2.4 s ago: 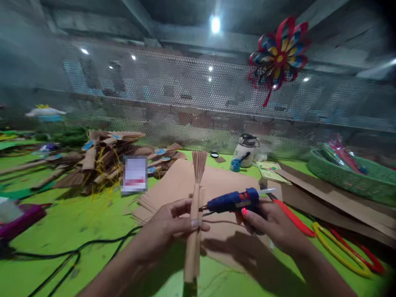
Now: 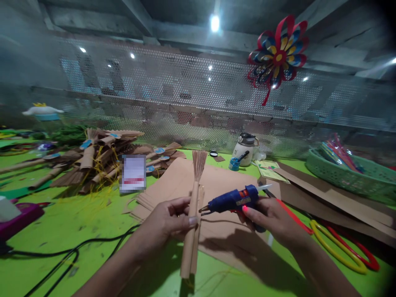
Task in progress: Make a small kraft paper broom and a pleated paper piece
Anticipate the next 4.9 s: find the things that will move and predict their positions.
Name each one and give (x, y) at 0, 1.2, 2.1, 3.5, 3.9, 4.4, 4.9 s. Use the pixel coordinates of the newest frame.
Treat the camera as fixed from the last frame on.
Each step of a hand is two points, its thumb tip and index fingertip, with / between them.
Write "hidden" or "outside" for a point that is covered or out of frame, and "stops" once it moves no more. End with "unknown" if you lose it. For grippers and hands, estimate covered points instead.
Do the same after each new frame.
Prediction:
small kraft paper broom: (194, 212) (195, 213) (193, 210) (192, 206) (187, 199) (193, 209) (201, 216)
blue hot glue gun: (235, 200) (239, 193) (233, 202) (244, 181) (234, 187) (234, 189) (245, 203)
left hand: (201, 221)/(205, 202) (201, 223)/(206, 203) (197, 220)/(202, 199) (197, 216)/(197, 198) (195, 212)/(194, 194) (201, 225)/(199, 204) (208, 240)/(213, 212)
right hand: (244, 210)/(242, 221) (245, 202)/(241, 211) (242, 212)/(239, 222) (248, 186)/(240, 193) (237, 187)/(235, 197) (237, 186)/(235, 190) (221, 205)/(219, 209)

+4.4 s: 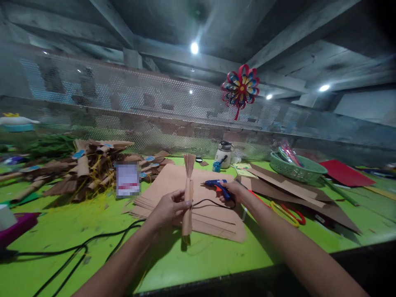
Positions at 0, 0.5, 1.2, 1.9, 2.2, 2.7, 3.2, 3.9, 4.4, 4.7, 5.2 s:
small kraft paper broom: (188, 196) (195, 197) (201, 203) (204, 212) (206, 213) (207, 214) (206, 213) (204, 208) (204, 209) (204, 209) (207, 201)
left hand: (195, 204)/(192, 193) (201, 209)/(203, 196) (205, 215)/(212, 196) (207, 223)/(216, 207) (210, 228)/(216, 217) (210, 228)/(217, 218) (210, 226)/(217, 213) (211, 219)/(216, 207) (209, 219)/(215, 206) (210, 219)/(217, 207) (208, 214)/(212, 214)
right hand: (219, 183)/(218, 186) (208, 190)/(207, 196) (208, 196)/(203, 196) (211, 203)/(207, 200) (214, 204)/(210, 205) (213, 200)/(213, 208) (212, 197)/(209, 204) (208, 205)/(201, 202) (212, 198)/(203, 199) (208, 197)/(204, 199) (210, 192)/(208, 196)

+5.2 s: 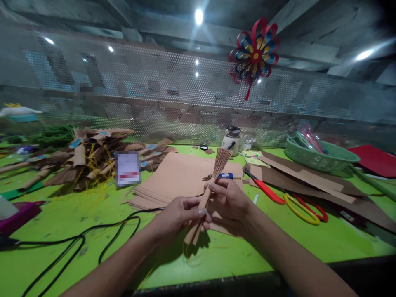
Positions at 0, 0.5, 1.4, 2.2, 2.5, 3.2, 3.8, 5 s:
small kraft paper broom: (207, 196) (208, 193) (205, 190) (203, 188) (202, 187) (207, 193) (204, 196) (185, 183)
left hand: (207, 212)/(213, 210) (209, 208)/(213, 210) (208, 203)/(211, 210) (206, 202)/(212, 206) (207, 201)/(213, 202) (210, 206)/(215, 204) (210, 214)/(214, 208) (190, 195)/(188, 186)

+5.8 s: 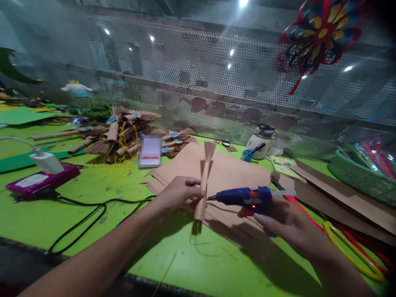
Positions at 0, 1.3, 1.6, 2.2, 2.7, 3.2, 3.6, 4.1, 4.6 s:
small kraft paper broom: (204, 182) (207, 185) stops
blue hot glue gun: (246, 198) (243, 205) (245, 202) (246, 205) (248, 200) (248, 200) (247, 199) (247, 203) (245, 207)
left hand: (208, 195)/(209, 189) (212, 197)/(210, 193) (213, 198)/(211, 193) stops
right hand: (257, 217)/(246, 204) (255, 226)/(245, 210) (256, 223)/(245, 210) (260, 226)/(247, 212) (260, 221)/(248, 208) (259, 221)/(248, 204) (259, 219)/(249, 208) (261, 224)/(249, 208) (261, 226)/(248, 212)

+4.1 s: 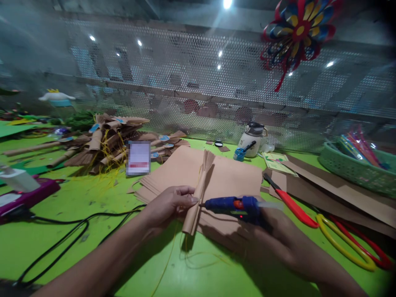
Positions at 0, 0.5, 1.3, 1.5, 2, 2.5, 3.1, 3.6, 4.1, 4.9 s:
small kraft paper broom: (199, 193) (198, 191) (197, 188) (195, 187) (195, 186) (195, 186) (196, 188) stops
left hand: (201, 203)/(204, 198) (201, 201)/(202, 198) (201, 198)/(201, 193) (200, 197)/(199, 191) (199, 196)/(197, 188) (198, 196)/(197, 189) (200, 198)/(199, 191) stops
right hand: (251, 227)/(238, 211) (250, 230)/(237, 215) (249, 227)/(237, 212) (248, 233)/(236, 217) (249, 230)/(236, 215) (251, 232)/(238, 219) stops

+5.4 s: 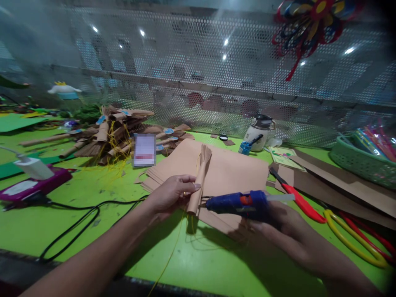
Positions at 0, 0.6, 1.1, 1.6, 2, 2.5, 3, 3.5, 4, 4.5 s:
small kraft paper broom: (200, 179) (200, 181) (199, 180) (200, 180) (201, 181) (199, 180) (198, 177) (198, 176) (200, 178) (225, 246)
blue hot glue gun: (239, 203) (239, 207) (238, 211) (238, 209) (239, 198) (238, 214) (260, 163) (228, 156) (231, 161) (231, 161)
left hand: (204, 189)/(204, 185) (204, 190)/(203, 187) (204, 189)/(202, 187) (205, 190)/(203, 188) (205, 191)/(204, 188) (204, 189)/(205, 185) (206, 187)/(204, 183) (204, 189)/(203, 182) (208, 189)/(203, 180) (226, 271)/(233, 256)
right hand: (257, 227)/(242, 211) (257, 228)/(244, 213) (258, 233)/(244, 215) (257, 229)/(243, 214) (254, 218)/(242, 202) (260, 234)/(246, 219) (259, 170)/(257, 168) (228, 161)/(232, 156) (215, 217)/(216, 217) (245, 247)/(236, 244)

